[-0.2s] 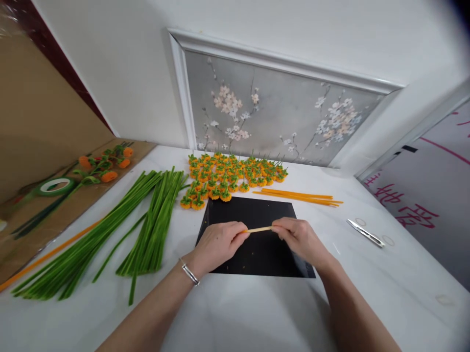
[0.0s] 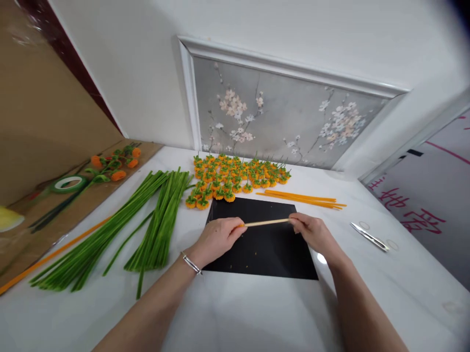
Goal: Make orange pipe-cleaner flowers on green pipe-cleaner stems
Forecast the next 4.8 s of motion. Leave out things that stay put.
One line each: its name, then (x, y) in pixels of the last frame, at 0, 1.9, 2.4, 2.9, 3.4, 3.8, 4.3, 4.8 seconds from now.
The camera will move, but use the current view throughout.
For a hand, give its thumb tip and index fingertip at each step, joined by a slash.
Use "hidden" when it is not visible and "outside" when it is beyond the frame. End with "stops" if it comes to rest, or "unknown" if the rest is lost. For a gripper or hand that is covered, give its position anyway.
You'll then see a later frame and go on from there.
coiled orange pipe cleaner: (239, 228) (249, 232) (245, 226) (242, 221) (247, 226) (250, 228) (251, 228) (256, 231)
thin wooden stick: (268, 222) (275, 210) stops
green pipe cleaner stem: (143, 266) (456, 271) (318, 240) (308, 231) (305, 232) (305, 234) stops
left hand: (245, 226)/(243, 235) (255, 239)/(256, 232) (254, 231)/(255, 224) (250, 225)/(250, 221) (254, 229)/(255, 226) (257, 232)/(259, 227) (257, 232)/(261, 228) (258, 239)/(259, 225)

